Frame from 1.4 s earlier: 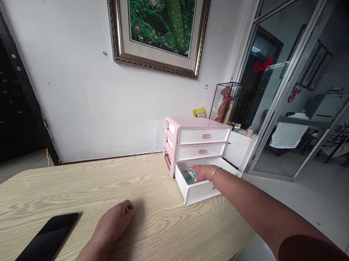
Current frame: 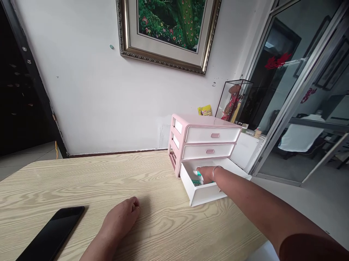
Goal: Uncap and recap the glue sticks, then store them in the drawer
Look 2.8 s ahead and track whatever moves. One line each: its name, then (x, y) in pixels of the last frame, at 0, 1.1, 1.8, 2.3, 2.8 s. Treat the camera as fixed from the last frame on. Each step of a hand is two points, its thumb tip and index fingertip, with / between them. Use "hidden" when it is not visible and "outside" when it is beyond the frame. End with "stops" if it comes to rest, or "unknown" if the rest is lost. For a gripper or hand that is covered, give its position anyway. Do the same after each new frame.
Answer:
left hand: (135, 208)/(137, 211) (139, 198)/(140, 196) (150, 219)/(143, 189) (141, 203)/(138, 193) (153, 214)/(152, 201)

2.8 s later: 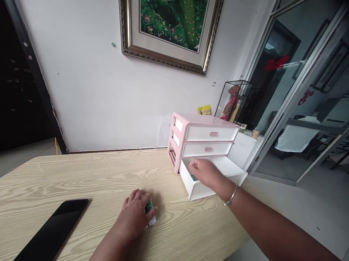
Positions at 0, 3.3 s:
right hand: (191, 169)/(190, 169) (177, 197)/(181, 197)

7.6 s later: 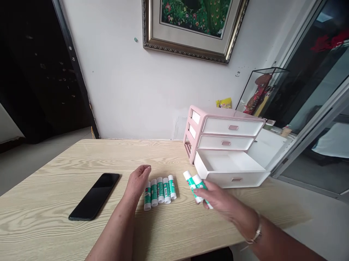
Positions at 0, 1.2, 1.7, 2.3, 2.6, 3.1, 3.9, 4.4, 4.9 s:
white bottom drawer with pink handle: (231, 170) (231, 170) (231, 170) (231, 170) (231, 170) (229, 170) (220, 159) stops
green and white glue stick: (192, 186) hidden (177, 186) stops
green and white glue stick: (201, 188) hidden (182, 186) stops
left hand: (151, 169)/(151, 169) (147, 180)/(148, 181) (148, 180)/(148, 181) (150, 183)/(149, 183) (149, 183)/(148, 182) (148, 182)/(148, 182) (149, 182)/(149, 182) (149, 182)/(149, 181) (145, 184)/(143, 190)

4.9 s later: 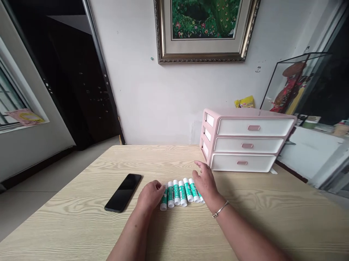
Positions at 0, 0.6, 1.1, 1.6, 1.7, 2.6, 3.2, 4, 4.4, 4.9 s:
green and white glue stick: (164, 198) (164, 194) (166, 183) (183, 193) (183, 193) (176, 200) (147, 188) (138, 193) (134, 195) (134, 195)
green and white glue stick: (171, 194) (171, 194) (171, 194) (171, 194) (171, 194) (171, 194) (171, 194) (171, 194) (174, 192) (159, 189)
left hand: (163, 186)/(161, 191) (164, 193)/(161, 196) (169, 185)/(167, 180) (188, 196)/(186, 192) (189, 197)/(186, 194) (176, 190)/(178, 205) (150, 183)/(146, 181) (148, 184)/(145, 180) (171, 190)/(168, 188) (155, 191)/(153, 189)
right hand: (196, 172)/(194, 163) (190, 179)/(186, 175) (188, 175)/(184, 176) (185, 180)/(181, 182) (187, 181)/(181, 181) (207, 172)/(200, 174) (216, 168)/(214, 172) (211, 173)/(210, 177) (206, 174)/(204, 179) (208, 175)/(208, 176)

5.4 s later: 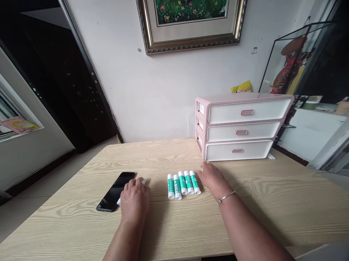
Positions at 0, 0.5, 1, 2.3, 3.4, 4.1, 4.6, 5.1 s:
green and white glue stick: (143, 183) (145, 181) (178, 177) (162, 215) hidden (133, 190) stops
green and white glue stick: (171, 186) (171, 186) (171, 186) (171, 186) (171, 186) (169, 182) (165, 178) (174, 184)
small white cap: hidden hidden hidden (202, 169) hidden hidden hidden (207, 176)
left hand: (146, 186)/(142, 180) (145, 188)/(144, 180) (175, 186)/(177, 177) (168, 204)/(170, 218) (147, 185)/(143, 181) (169, 190)/(168, 181) (163, 181)/(166, 177) (178, 191)/(180, 183)
right hand: (201, 171)/(202, 168) (196, 165)/(193, 165) (181, 168)/(180, 174) (204, 159)/(200, 162) (208, 158)/(206, 158) (207, 172)/(205, 171) (196, 160)/(193, 162) (180, 172)/(177, 176)

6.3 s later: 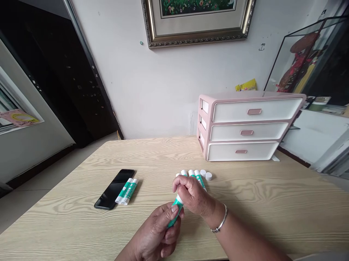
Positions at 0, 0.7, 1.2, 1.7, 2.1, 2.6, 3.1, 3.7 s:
green and white glue stick: (176, 211) (142, 190) (141, 188) (138, 194) (145, 195) stops
green and white glue stick: (179, 187) (179, 187) (179, 187) (179, 187) (180, 185) (176, 181) (181, 186) (178, 195)
small white cap: (180, 196) hidden hidden hidden hidden (211, 170) stops
left hand: (176, 208)/(180, 220) (139, 192)/(137, 187) (141, 189)/(137, 184) (161, 192)/(161, 190) (181, 190)/(176, 187) (174, 186)/(172, 188) (181, 190)/(181, 186) (184, 196)/(184, 205)
right hand: (182, 183)/(178, 189) (201, 161)/(196, 162) (213, 166)/(211, 163) (210, 168)/(208, 166) (193, 168)/(193, 171) (187, 169)/(187, 173) (182, 170)/(182, 175) (180, 184)/(173, 187)

